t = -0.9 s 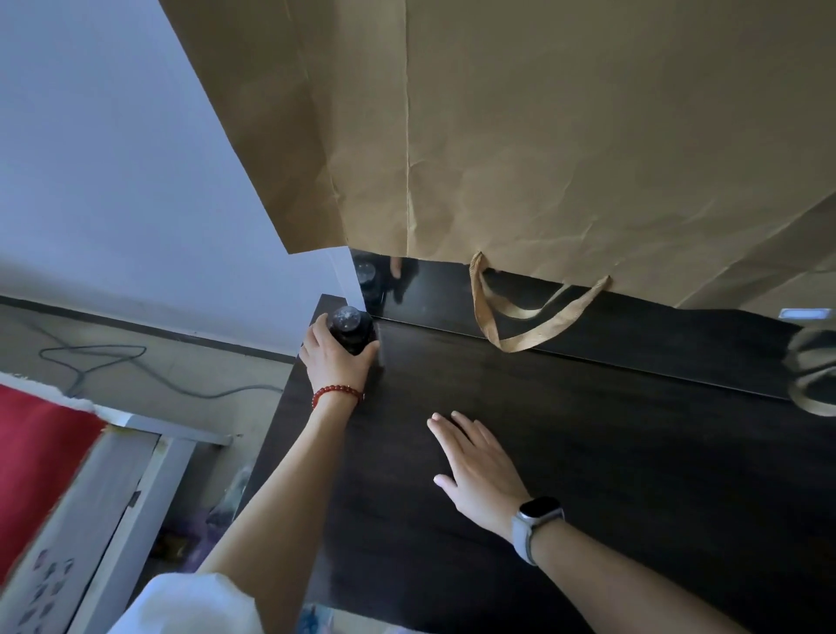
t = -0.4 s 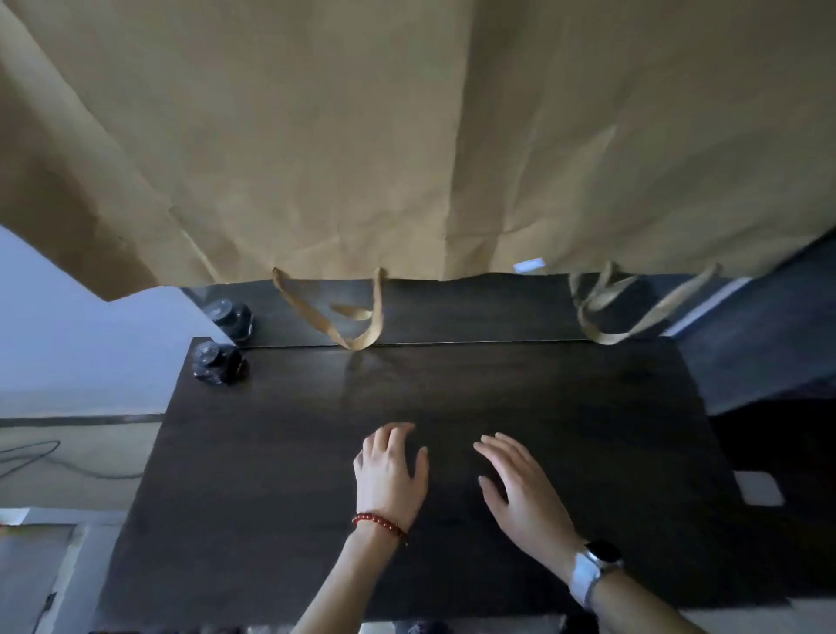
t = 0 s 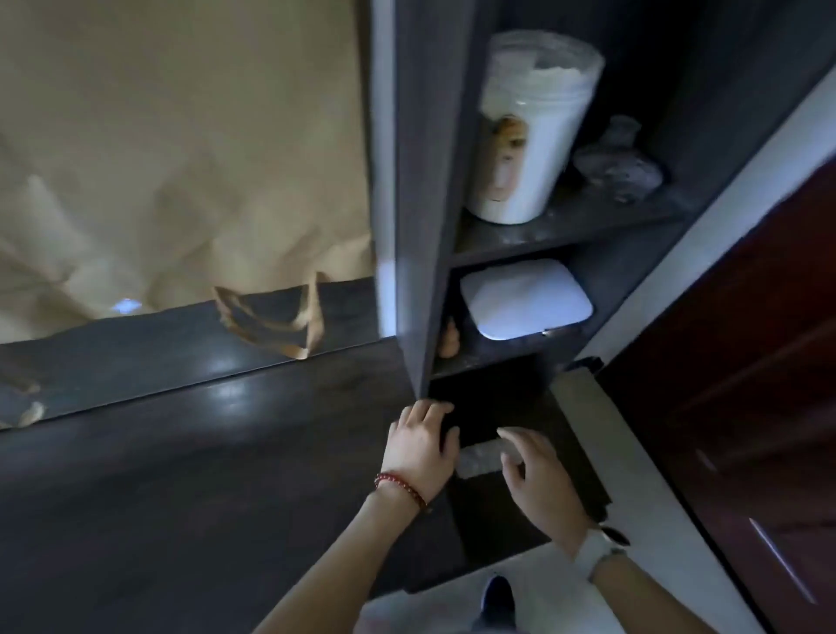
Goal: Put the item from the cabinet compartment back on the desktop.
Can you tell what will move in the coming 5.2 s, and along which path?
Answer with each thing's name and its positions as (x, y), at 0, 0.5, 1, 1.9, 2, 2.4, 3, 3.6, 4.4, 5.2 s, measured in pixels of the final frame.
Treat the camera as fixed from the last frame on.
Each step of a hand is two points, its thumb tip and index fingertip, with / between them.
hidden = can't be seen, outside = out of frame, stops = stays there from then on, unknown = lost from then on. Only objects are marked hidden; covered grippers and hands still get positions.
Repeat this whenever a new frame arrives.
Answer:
plastic box with white lid: (525, 299) (537, 292) (540, 313) (483, 482) (431, 500) (178, 529) (139, 487) stops
small orange gourd: (449, 340) (449, 340) (449, 340) (449, 340) (449, 340) (449, 340) (449, 340) (449, 340) (551, 367) (540, 433)
left hand: (455, 427)/(450, 405) (522, 339)/(481, 306) (514, 347)/(496, 352) (436, 512)/(420, 498) (377, 536)/(368, 517) (79, 582)/(105, 551) (69, 534)/(44, 512) (408, 385)/(390, 332) (510, 363)/(497, 315) (482, 424)/(484, 398)
right hand: (503, 454)/(498, 428) (565, 322)/(573, 300) (567, 351)/(571, 319) (534, 471)/(522, 455) (483, 485)/(472, 470) (247, 516)/(246, 500) (217, 486)/(236, 451) (471, 370)/(485, 348) (535, 367)/(543, 354) (529, 433)/(537, 416)

